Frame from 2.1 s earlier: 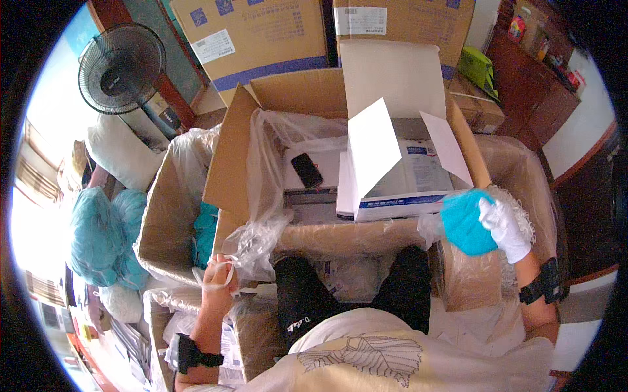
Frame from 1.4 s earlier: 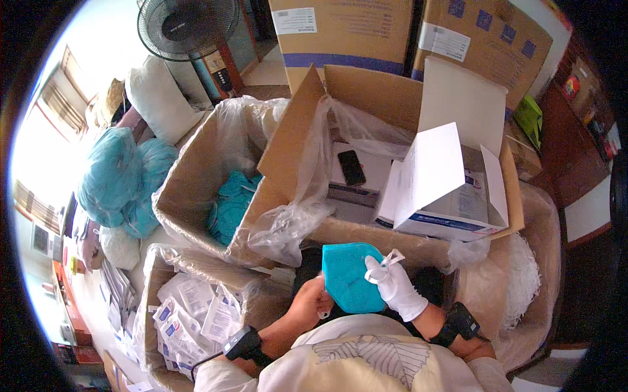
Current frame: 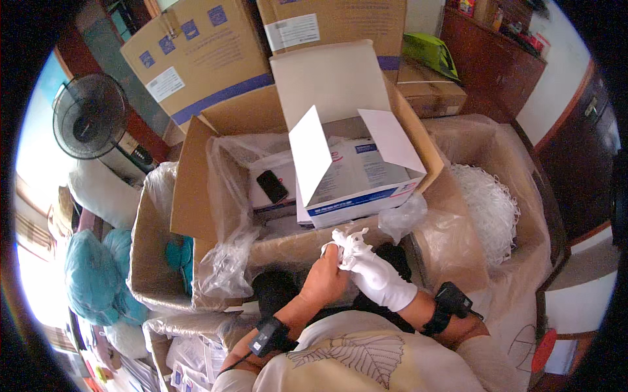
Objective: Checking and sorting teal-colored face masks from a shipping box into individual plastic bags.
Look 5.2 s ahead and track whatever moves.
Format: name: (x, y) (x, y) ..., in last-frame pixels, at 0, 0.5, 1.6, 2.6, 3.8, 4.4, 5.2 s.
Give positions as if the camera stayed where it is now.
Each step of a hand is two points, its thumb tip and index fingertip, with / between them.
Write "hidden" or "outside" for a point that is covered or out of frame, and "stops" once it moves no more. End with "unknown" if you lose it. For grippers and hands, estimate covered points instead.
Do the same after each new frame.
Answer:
bunch of white elastic straps: (348, 245) (414, 260) hidden hidden hidden hidden hidden
white and blue mask packets: (373, 165) (373, 165) (373, 165) (369, 165) (374, 128) (337, 250) (292, 323)
left hand: (348, 263)/(337, 254) (411, 274)/(416, 262) (316, 198)/(317, 170) (322, 206)/(296, 175) (325, 199)/(311, 176) (318, 230)/(321, 225) (317, 296)/(316, 299)
right hand: (348, 261)/(335, 248) (424, 254)/(420, 247) (360, 183)/(356, 172) (359, 161)/(378, 154) (390, 129)/(397, 128) (355, 258)/(350, 245) (324, 304)/(337, 298)

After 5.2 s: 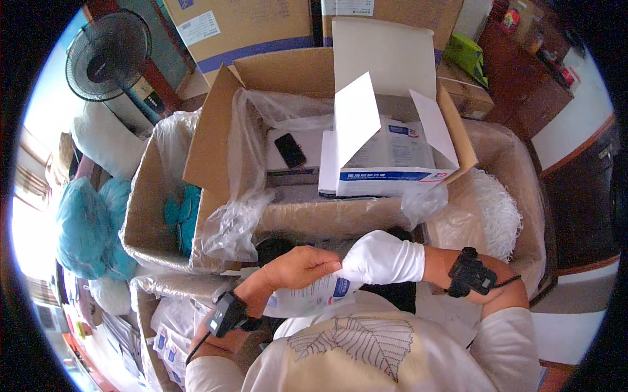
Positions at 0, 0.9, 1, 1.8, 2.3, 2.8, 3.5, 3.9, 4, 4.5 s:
white and blue mask packets: (312, 294) (322, 266) (326, 264) (313, 259) (292, 263) (292, 272) (294, 296) (299, 303) (301, 305) (293, 305)
teal face mask: hidden (316, 259) (322, 259) (331, 179) (346, 266) (339, 271) (355, 290) (356, 299) (359, 301) (354, 302)
left hand: (339, 268)/(334, 272) (313, 208)/(314, 215) (313, 212)/(313, 216) (279, 216)/(283, 218) (290, 226)/(291, 223) (288, 224)/(292, 217) (319, 249)/(318, 242) (322, 260)/(322, 251) (326, 263)/(325, 255) (305, 256)/(305, 250)
right hand: (346, 277)/(359, 273) (336, 323)/(341, 317) (338, 304)/(342, 300) (360, 195)/(361, 189) (326, 236)/(319, 228) (327, 240)/(324, 234) (322, 278)/(322, 272) (325, 292)/(322, 291) (327, 296)/(324, 295) (327, 281)/(322, 284)

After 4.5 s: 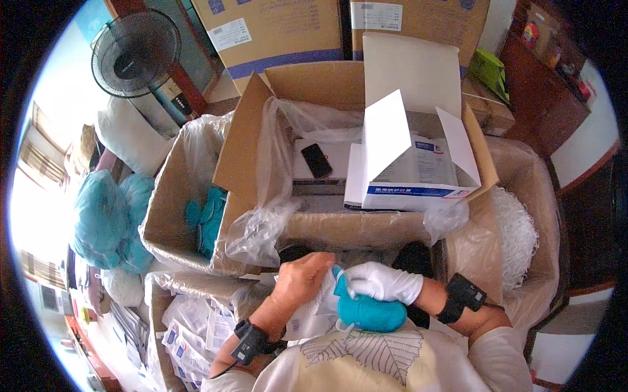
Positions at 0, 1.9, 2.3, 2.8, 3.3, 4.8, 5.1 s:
teal face mask: (373, 312) (367, 250) (339, 266) (340, 286) (333, 319) (311, 329) (294, 337)
teal face mask: (341, 282) (323, 260) (332, 266) (336, 284) (329, 320) (307, 330) (291, 313)
bunch of white elastic straps: hidden hidden hidden hidden hidden (354, 306) (335, 316)
left hand: (329, 265)/(330, 259) (310, 250)/(319, 247) (327, 257)/(332, 250) (335, 276)/(333, 262) (380, 299)/(375, 259) (353, 316)/(337, 311) (330, 325)/(324, 325)
right hand: (348, 290)/(343, 293) (392, 245)/(384, 251) (356, 265)/(364, 257) (344, 280)/(343, 274) (357, 299)/(353, 295) (378, 311)/(377, 313) (443, 304)/(434, 303)

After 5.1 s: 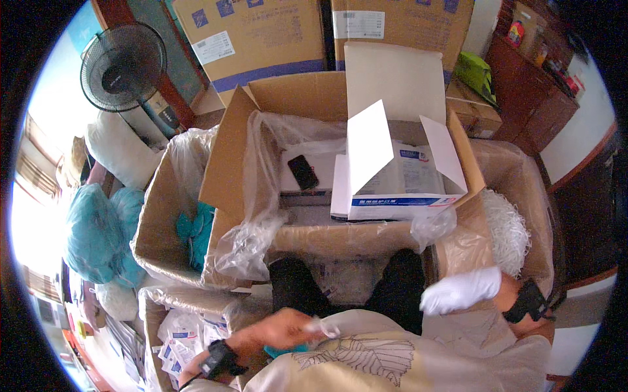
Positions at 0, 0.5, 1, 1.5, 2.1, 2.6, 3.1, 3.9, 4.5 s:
teal face mask: (285, 350) (259, 294) (258, 287) (244, 284) (251, 285) (254, 286) (245, 305) (293, 331) (292, 335)
teal face mask: (281, 327) (252, 298) (251, 290) (237, 287) (244, 287) (251, 288) (243, 306) (290, 331) (289, 336)
bunch of white elastic straps: (324, 328) (263, 224) (264, 222) (241, 220) (242, 225) (236, 233) (254, 268) (307, 284) (313, 285)
left hand: (320, 337)/(314, 337) (249, 216)/(259, 243) (253, 212)/(259, 239) (233, 218)/(241, 239) (239, 223)/(250, 240) (238, 232)/(249, 249) (256, 271)/(243, 274) (321, 297)/(317, 301) (324, 300)/(320, 314)
right hand: (432, 312)/(423, 311) (349, 223)/(333, 238) (309, 290)/(293, 299) (306, 286)/(307, 305) (299, 301)/(284, 303) (309, 281)/(310, 297) (328, 269)/(322, 272) (336, 310)/(331, 306) (328, 308)/(329, 309)

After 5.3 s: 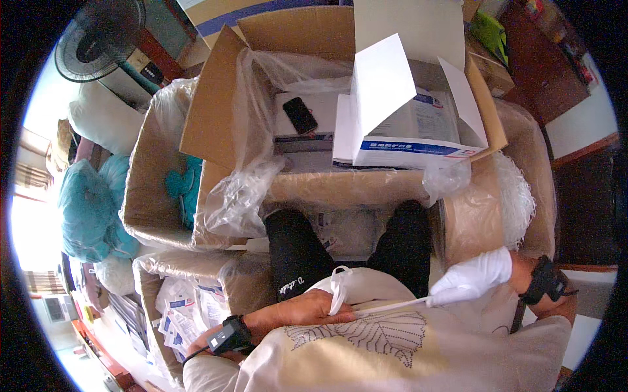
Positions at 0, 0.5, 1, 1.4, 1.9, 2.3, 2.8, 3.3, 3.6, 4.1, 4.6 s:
teal face mask: hidden hidden (286, 262) (302, 239) (316, 234) (270, 186) (304, 217) (346, 231) (340, 242) (358, 289) (460, 251)
teal face mask: hidden hidden (282, 264) (300, 241) (314, 236) (268, 189) (302, 220) (346, 235) (340, 246) (356, 292) (458, 253)
bunch of white elastic straps: (339, 289) (331, 287) (261, 202) (269, 188) (277, 201) (232, 146) (254, 177) (282, 209) (274, 203) (302, 241) (244, 266)
left hand: (352, 320)/(350, 318) (346, 317)/(344, 311) (254, 203)/(274, 198) (273, 196)/(273, 168) (299, 197)/(295, 213) (241, 152)/(228, 165) (264, 169)/(281, 182) (306, 228)/(305, 219) (299, 217)/(304, 202) (291, 219)/(297, 252) (244, 277)/(251, 286)
right hand: (431, 305)/(440, 307) (447, 296)/(460, 303) (374, 241)/(372, 243) (335, 239)/(326, 242) (339, 178)/(333, 182) (310, 237)/(311, 237) (296, 214)/(312, 182) (344, 219)/(342, 204) (339, 228)/(332, 220) (362, 282)/(361, 267) (474, 246)/(460, 234)

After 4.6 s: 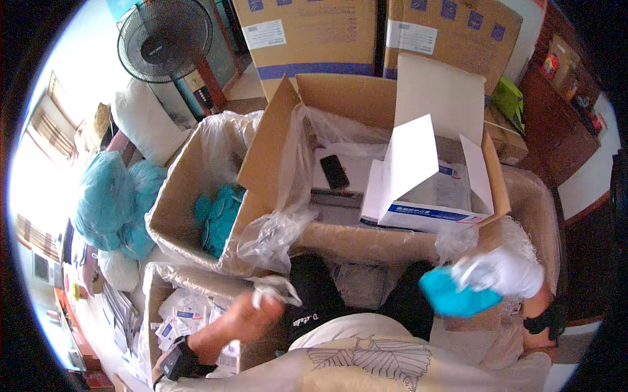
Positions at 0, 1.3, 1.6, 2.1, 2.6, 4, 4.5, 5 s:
bunch of white elastic straps: (275, 291) (320, 248) (364, 252) (449, 277) hidden hidden hidden hidden
white and blue mask packets: hidden hidden hidden (453, 186) (453, 186) (432, 193) (434, 183) (482, 157)
white and blue mask box with flaps: (437, 188) (437, 188) (437, 188) (437, 188) (437, 188) (427, 176) (430, 175) (433, 177)
left hand: (274, 300)/(277, 309) (354, 283)/(337, 238) (360, 268)/(362, 258) (424, 276)/(432, 270) (403, 248)/(410, 241) (391, 212)/(365, 182) (393, 210)/(365, 179) (393, 205)/(390, 177)
right hand: (470, 288)/(459, 279) (363, 243)/(344, 254) (396, 259)/(367, 263) (461, 264)/(449, 257) (545, 237)/(541, 239) (441, 190)/(451, 195) (449, 178)/(445, 185) (506, 168)/(500, 163)

